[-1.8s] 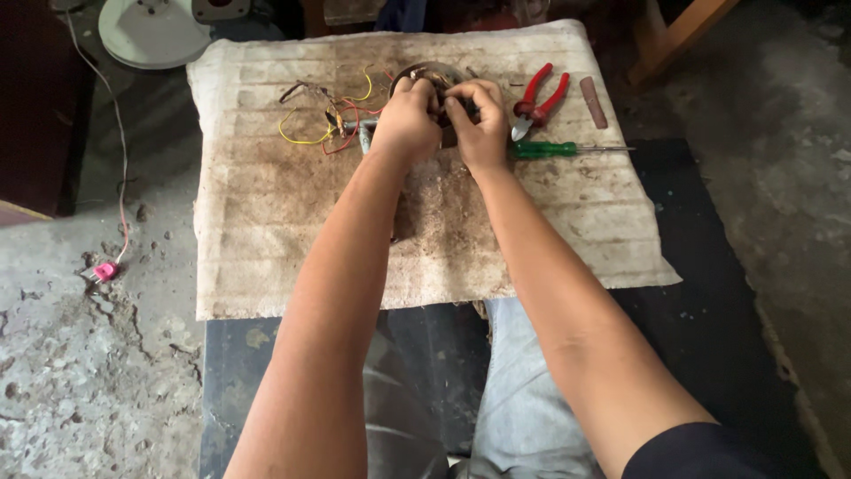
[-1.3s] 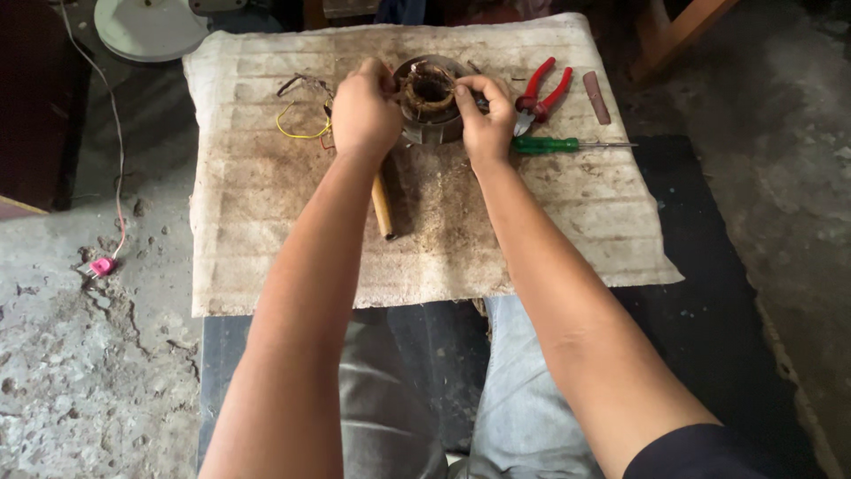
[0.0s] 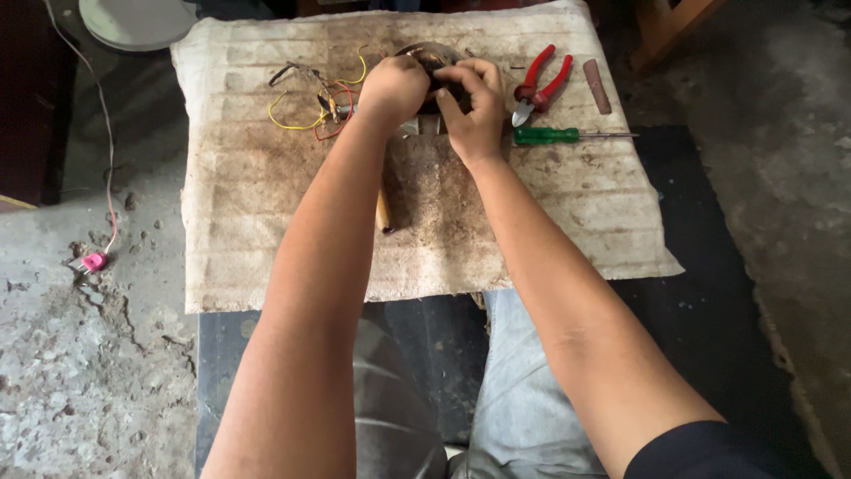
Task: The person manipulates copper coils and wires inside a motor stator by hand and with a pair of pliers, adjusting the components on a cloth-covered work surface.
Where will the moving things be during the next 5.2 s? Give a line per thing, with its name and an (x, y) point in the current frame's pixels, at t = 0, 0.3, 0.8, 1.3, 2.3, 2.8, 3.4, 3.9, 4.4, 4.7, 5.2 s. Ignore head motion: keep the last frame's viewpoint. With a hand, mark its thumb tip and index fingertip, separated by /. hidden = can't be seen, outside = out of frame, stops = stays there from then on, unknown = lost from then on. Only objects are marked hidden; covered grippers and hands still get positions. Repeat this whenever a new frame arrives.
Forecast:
left hand: (430, 92)/(417, 81) (433, 95)/(419, 87) (431, 96)/(422, 89) (427, 101)/(417, 91) (430, 74)/(422, 76) (438, 87)/(427, 84) (429, 81)/(427, 79) (443, 94)/(432, 83) (443, 96)/(393, 47) (439, 92)/(389, 45) (443, 86)/(393, 41)
right hand: (439, 93)/(441, 78) (437, 90)/(440, 80) (436, 93)/(441, 84) (446, 88)/(472, 72) (452, 77)/(452, 69) (451, 80)/(452, 73) (450, 81)/(451, 73) (451, 84)/(458, 69) (450, 77)/(461, 50) (446, 81)/(457, 49) (449, 71)/(454, 58)

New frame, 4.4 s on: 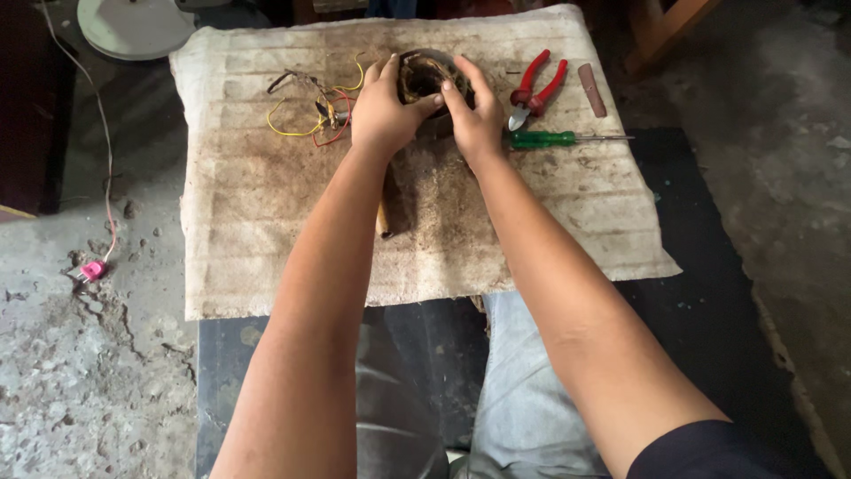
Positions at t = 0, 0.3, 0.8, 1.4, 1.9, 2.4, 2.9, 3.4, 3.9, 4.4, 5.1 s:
left hand: (440, 102)/(389, 56) (436, 98)/(386, 54) (439, 93)/(390, 50) (438, 98)/(394, 66) (431, 90)/(393, 66) (434, 82)/(393, 66) (436, 85)/(390, 58) (447, 87)/(437, 81) (423, 99)/(429, 93) (431, 103)/(427, 97) (432, 83)/(422, 81)
right hand: (446, 83)/(456, 57) (443, 87)/(452, 56) (445, 78)/(450, 65) (444, 77)/(449, 65) (430, 78)/(445, 63) (434, 72)/(444, 67) (443, 72)/(449, 70) (464, 67)/(459, 64) (458, 71)/(457, 71) stops

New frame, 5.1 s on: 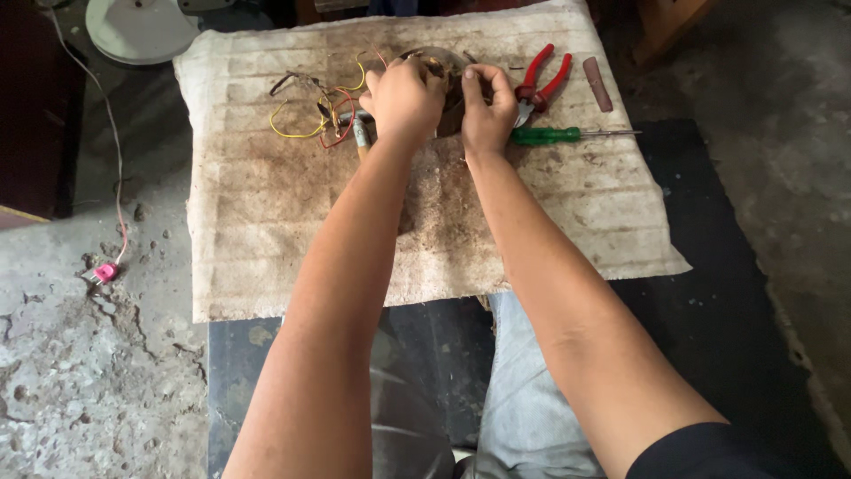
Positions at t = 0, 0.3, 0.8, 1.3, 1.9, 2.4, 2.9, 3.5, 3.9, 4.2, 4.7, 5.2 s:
left hand: (436, 79)/(426, 77) (430, 80)/(424, 79) (442, 98)/(432, 84) (443, 99)/(431, 89) (433, 107)/(418, 95) (437, 96)/(429, 92) (426, 74)/(431, 67) (433, 92)/(427, 80) (436, 91)/(431, 80) (434, 98)/(426, 82) (432, 100)/(424, 81) (437, 102)/(415, 91)
right hand: (467, 64)/(468, 65) (466, 65)/(468, 64) (450, 89)/(463, 47) (447, 89)/(443, 79) (447, 95)/(455, 85) (456, 74)/(454, 64) (449, 75)/(452, 60) (449, 91)/(447, 65) (445, 94)/(440, 73) (450, 95)/(441, 72) (453, 94)/(438, 81) (449, 95)/(453, 82)

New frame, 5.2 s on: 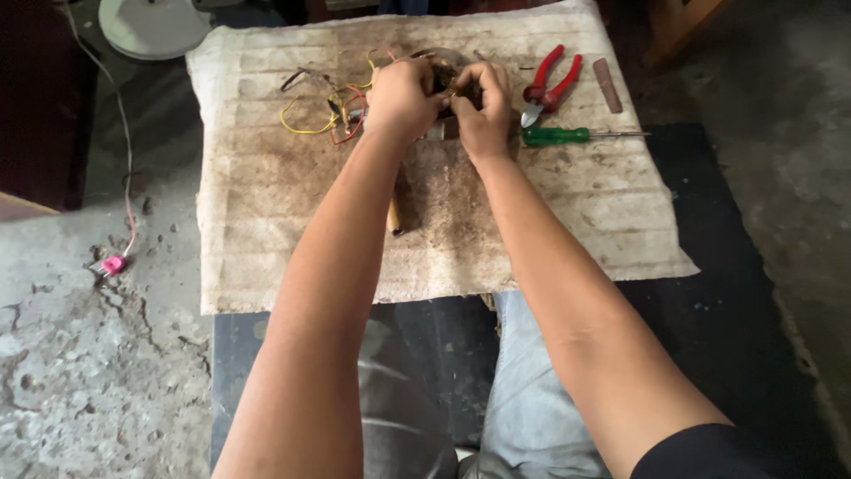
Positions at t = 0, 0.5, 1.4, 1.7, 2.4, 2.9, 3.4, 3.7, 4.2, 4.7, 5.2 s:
left hand: (445, 104)/(423, 92) (411, 87)/(393, 83) (442, 100)/(429, 91) (443, 96)/(431, 90) (435, 81)/(435, 75) (433, 76)/(426, 76) (436, 91)/(428, 89) (435, 88)/(428, 84) (441, 93)/(422, 89) (431, 77)/(426, 80) (434, 76)/(427, 79)
right hand: (458, 97)/(461, 83) (468, 70)/(470, 66) (456, 87)/(456, 68) (452, 94)/(449, 78) (454, 92)/(452, 78) (451, 94)/(449, 78) (451, 94)/(447, 80) (452, 94)/(449, 90) (457, 95)/(461, 76) (456, 75)/(457, 70) (450, 87)/(449, 71)

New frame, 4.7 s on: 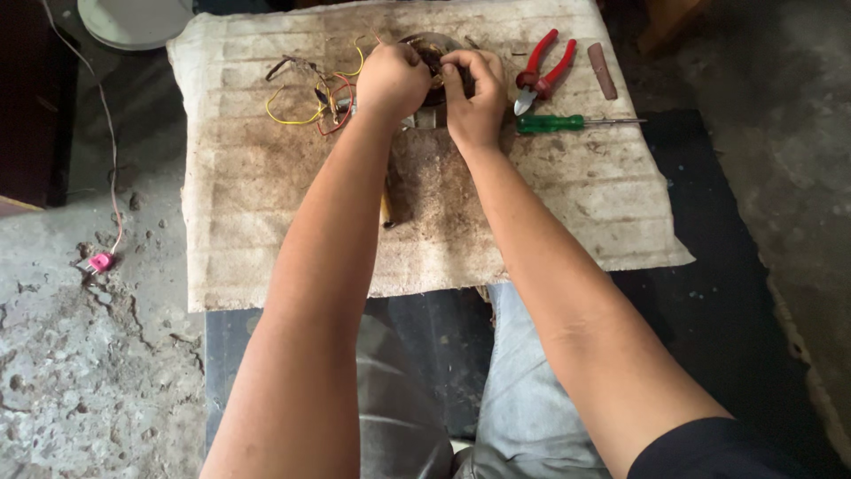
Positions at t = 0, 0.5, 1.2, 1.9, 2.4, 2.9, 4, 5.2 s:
right hand: (445, 62)/(446, 57) (439, 75)/(438, 58) (418, 69)/(445, 55) (437, 81)/(447, 64) (439, 78)/(440, 69) (448, 64)/(450, 60) (441, 73)/(438, 67) (438, 89)/(438, 74)

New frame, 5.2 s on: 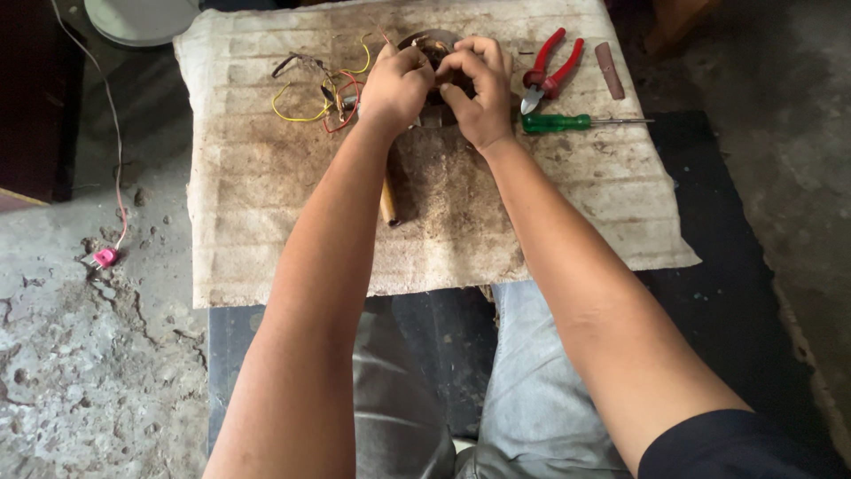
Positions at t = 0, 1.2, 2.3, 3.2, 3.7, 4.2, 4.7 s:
left hand: (425, 68)/(425, 68) (443, 66)/(423, 65) (436, 30)/(423, 21) (417, 59)/(421, 41) (436, 73)/(429, 66) (432, 69)/(431, 69) (445, 72)/(431, 69)
right hand: (444, 88)/(445, 74) (452, 70)/(452, 65) (458, 66)/(452, 66) (452, 68)/(456, 57) (445, 77)/(446, 60) stops

